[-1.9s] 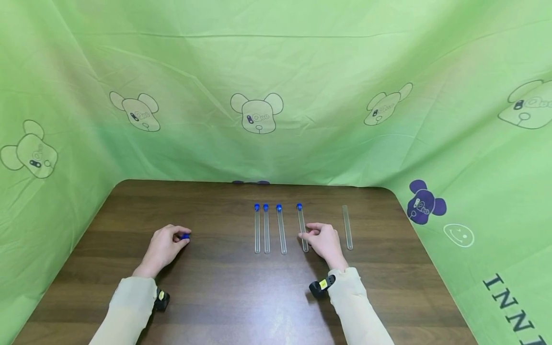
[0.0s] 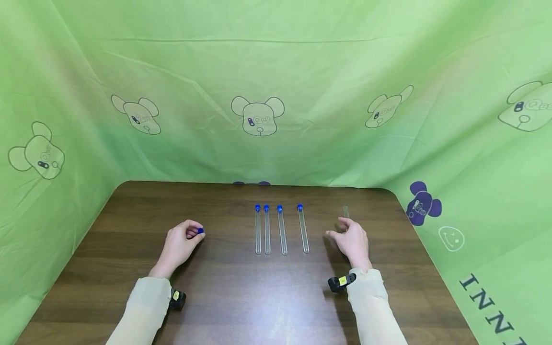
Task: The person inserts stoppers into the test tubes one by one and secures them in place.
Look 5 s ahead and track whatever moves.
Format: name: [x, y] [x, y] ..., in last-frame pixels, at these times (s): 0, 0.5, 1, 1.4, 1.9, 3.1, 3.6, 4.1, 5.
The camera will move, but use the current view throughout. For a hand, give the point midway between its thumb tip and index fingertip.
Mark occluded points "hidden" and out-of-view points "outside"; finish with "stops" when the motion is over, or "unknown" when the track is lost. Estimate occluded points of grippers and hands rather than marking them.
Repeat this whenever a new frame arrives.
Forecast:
blue stopper: [200, 231] [202, 230] [203, 229] [206, 224] [211, 221] [222, 220] [225, 219] [229, 217] [238, 211]
clear glass test tube: [347, 217] [348, 229] [346, 229] [343, 228] [343, 228] [330, 217] [326, 215] [319, 217] [308, 222]
left hand: [218, 231] [219, 230] [221, 230] [223, 225] [228, 221] [239, 220] [242, 218] [246, 216] [255, 209]
right hand: [348, 225] [358, 227] [360, 231] [359, 232] [359, 230] [345, 219] [340, 218] [333, 220] [322, 221]

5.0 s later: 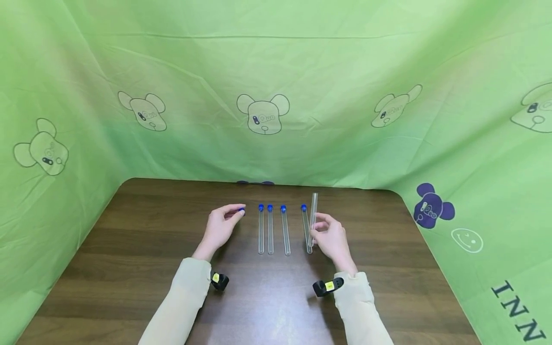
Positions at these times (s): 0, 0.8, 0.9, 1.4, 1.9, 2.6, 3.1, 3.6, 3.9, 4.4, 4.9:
blue stopper: [241, 210] [249, 208] [249, 208] [249, 207] [250, 206] [253, 205] [254, 206] [255, 205] [256, 206] stops
clear glass test tube: [312, 222] [297, 225] [295, 225] [291, 226] [285, 230] [280, 234] [278, 238] [275, 239] [273, 241] [269, 243] [269, 243]
left hand: [259, 209] [266, 208] [267, 208] [267, 206] [268, 205] [269, 205] [271, 205] stops
right hand: [326, 222] [311, 228] [310, 228] [305, 230] [299, 234] [294, 237] [292, 241] [290, 241] [287, 243] [283, 245] [282, 245]

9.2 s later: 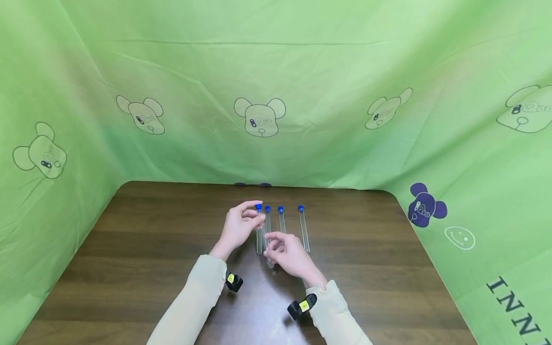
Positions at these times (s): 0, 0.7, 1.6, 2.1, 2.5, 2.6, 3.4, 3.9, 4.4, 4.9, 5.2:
blue stopper: [259, 207] [259, 208] [260, 208] [262, 209] [263, 207] [263, 205] [284, 190] [298, 188] [313, 189] [318, 203] [319, 207]
clear glass test tube: [265, 239] [266, 239] [266, 240] [267, 240] [268, 237] [269, 236] [285, 221] [298, 217] [312, 217] [322, 227] [323, 230]
left hand: [279, 209] [279, 211] [280, 211] [280, 211] [282, 207] [283, 206] [277, 203] [270, 204] [265, 205] [260, 204] [258, 203]
right hand: [279, 244] [280, 245] [281, 245] [280, 244] [281, 241] [282, 240] [299, 226] [311, 223] [327, 223] [337, 231] [338, 233]

